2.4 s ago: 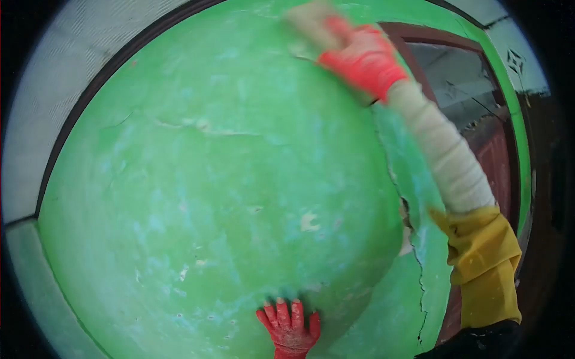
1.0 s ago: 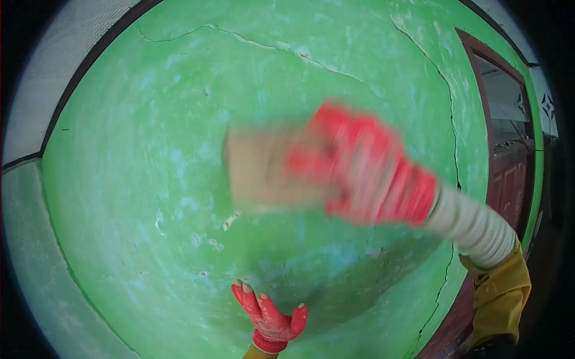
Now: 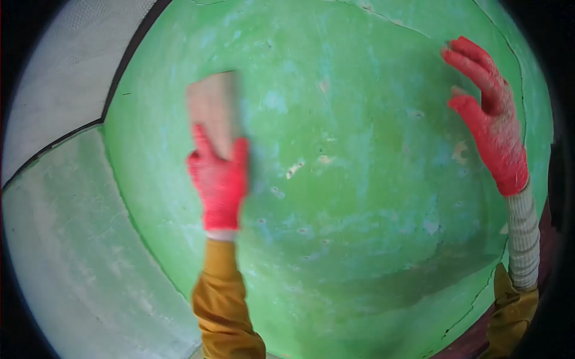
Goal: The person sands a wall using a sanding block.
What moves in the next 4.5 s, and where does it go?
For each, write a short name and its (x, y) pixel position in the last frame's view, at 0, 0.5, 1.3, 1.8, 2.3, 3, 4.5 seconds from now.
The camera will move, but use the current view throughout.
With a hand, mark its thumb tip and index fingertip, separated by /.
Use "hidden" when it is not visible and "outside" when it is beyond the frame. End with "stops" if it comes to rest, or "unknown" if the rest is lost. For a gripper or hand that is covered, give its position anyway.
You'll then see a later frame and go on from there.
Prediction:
wooden sanding block: (217, 130) (215, 157) (224, 226) (201, 234) (188, 243) (212, 244) (209, 232)
left hand: (248, 149)/(199, 132) (243, 170)/(195, 161) (247, 235)/(209, 230) (219, 236)/(190, 237) (202, 243)/(182, 245) (223, 255)/(195, 246) (219, 246)/(189, 233)
right hand: (462, 100)/(442, 53) (400, 66)/(401, 27) (371, 73)/(368, 43) (304, 205)/(260, 189) (286, 223)/(250, 206) (256, 229)/(238, 218) (282, 242)/(258, 225)

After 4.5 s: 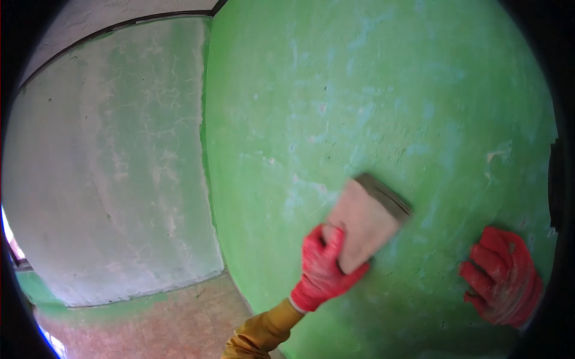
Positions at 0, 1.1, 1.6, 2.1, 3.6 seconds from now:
wooden sanding block: (364, 224) (452, 249) hidden hidden hidden
left hand: (358, 249)/(332, 211) (412, 265)/(441, 239) (481, 265)/(509, 215) (516, 247)/(535, 197) (450, 273)/(467, 230)
right hand: (477, 302)/(471, 267) (475, 289)/(477, 233) unknown

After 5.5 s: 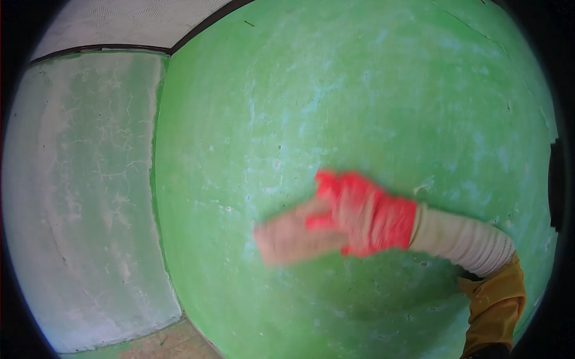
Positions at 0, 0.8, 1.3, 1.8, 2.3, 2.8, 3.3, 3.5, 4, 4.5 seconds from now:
wooden sanding block: hidden hidden (313, 229) (298, 126) (289, 68) (290, 94) (301, 122) (300, 235) (352, 279) (326, 236)

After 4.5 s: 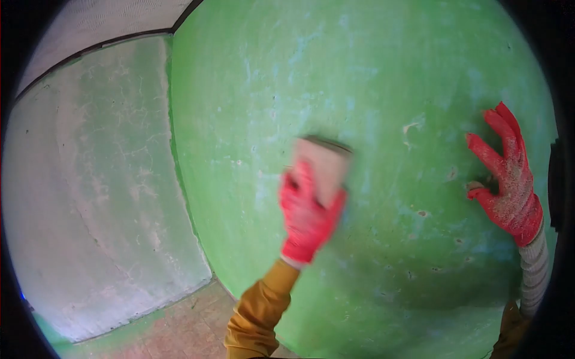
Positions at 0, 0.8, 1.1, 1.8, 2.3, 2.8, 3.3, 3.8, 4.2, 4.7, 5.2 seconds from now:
wooden sanding block: (319, 180) (252, 178) (289, 175) (241, 167) (246, 165) (247, 162) (285, 166) (279, 172) (260, 157) (245, 190) (248, 191)
left hand: (341, 194)/(303, 157) (265, 164)/(229, 157) (311, 195)/(269, 159) (257, 162)/(222, 149) (261, 162)/(227, 147) (270, 168)/(232, 148) (305, 185)/(271, 151) (300, 191)/(261, 156) (280, 167)/(242, 143) (260, 188)/(227, 177) (266, 195)/(231, 182)
right hand: (485, 192)/(472, 141) (464, 196)/(436, 145) (459, 194)/(428, 142) (451, 196)/(422, 144) (443, 198)/(414, 150) (448, 201)/(414, 151) (453, 202)/(417, 156) (457, 201)/(418, 161) (458, 203)/(430, 162) (461, 201)/(442, 163) (440, 212)/(423, 178)

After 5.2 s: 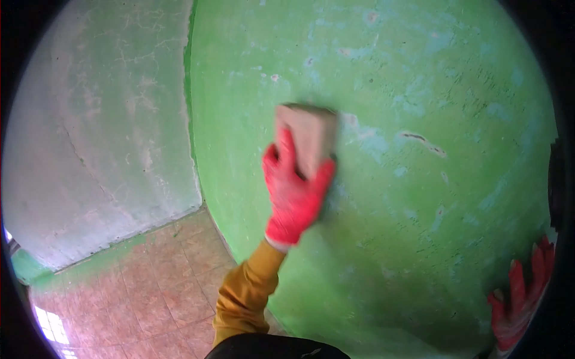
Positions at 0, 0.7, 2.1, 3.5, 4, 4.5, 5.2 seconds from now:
wooden sanding block: (305, 151) (324, 183) (416, 306) hidden hidden hidden hidden
left hand: (329, 166)/(279, 129) (338, 209)/(303, 166) (419, 327)/(438, 321) unknown
right hand: (510, 292)/(523, 258) (508, 292)/(518, 260) (445, 329)/(445, 316) unknown

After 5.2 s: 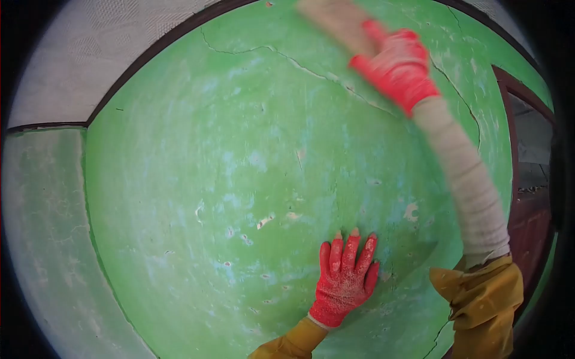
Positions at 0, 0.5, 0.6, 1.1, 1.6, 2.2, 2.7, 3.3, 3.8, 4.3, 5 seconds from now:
wooden sanding block: (346, 27) (298, 19) (235, 63) (285, 169) (394, 80) (382, 130) (387, 159) (333, 241) (308, 152) (298, 65) (194, 137)
left hand: (374, 264)/(373, 237) (280, 253)/(263, 228) (284, 253)/(270, 228) (275, 264)/(252, 241) (285, 310)/(265, 285) (294, 353)/(267, 327) outside/(261, 350) outside outside/(261, 357) outside/(229, 341) (249, 322)/(228, 297)
right hand: (357, 61)/(369, 22) (304, 51)/(321, 14) (255, 90)/(253, 49) (336, 207)/(311, 160) (394, 108)/(404, 62) (406, 173)/(405, 132) (405, 203)/(408, 160) (361, 269)/(365, 238) (340, 197)/(340, 155) (317, 108)/(311, 67) (224, 148)/(206, 116)

